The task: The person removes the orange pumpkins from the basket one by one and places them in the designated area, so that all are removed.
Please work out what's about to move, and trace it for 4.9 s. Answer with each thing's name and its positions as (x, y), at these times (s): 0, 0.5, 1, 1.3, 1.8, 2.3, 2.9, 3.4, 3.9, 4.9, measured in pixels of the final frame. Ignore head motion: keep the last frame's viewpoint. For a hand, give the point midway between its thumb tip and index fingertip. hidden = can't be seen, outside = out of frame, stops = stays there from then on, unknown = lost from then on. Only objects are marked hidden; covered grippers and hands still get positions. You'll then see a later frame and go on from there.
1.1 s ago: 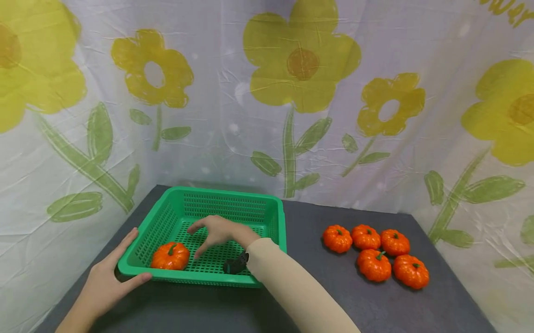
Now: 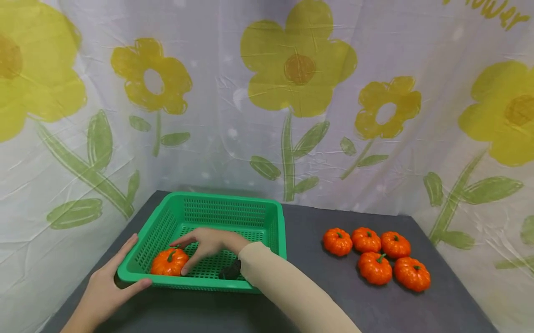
small orange pumpkin: (169, 263) (170, 263) (171, 258) (171, 246) (187, 229) (209, 221) (239, 225) (265, 230) (297, 242) (337, 257)
right hand: (172, 258) (172, 260) (173, 252) (174, 241) (190, 226) (212, 220) (242, 225) (267, 231) (299, 244) (336, 259)

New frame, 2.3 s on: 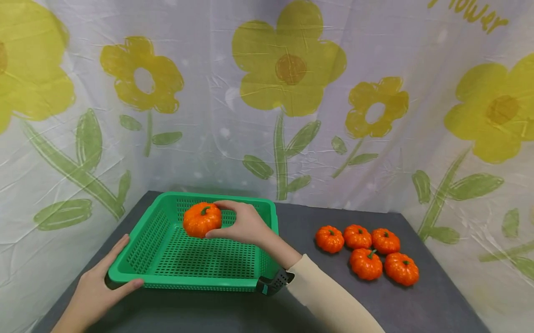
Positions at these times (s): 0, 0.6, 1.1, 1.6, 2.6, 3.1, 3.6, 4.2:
small orange pumpkin: (202, 220) (232, 224) (258, 228) (290, 240) (329, 254) (334, 264) stops
right hand: (205, 219) (235, 223) (260, 230) (291, 242) (328, 255) (334, 264) stops

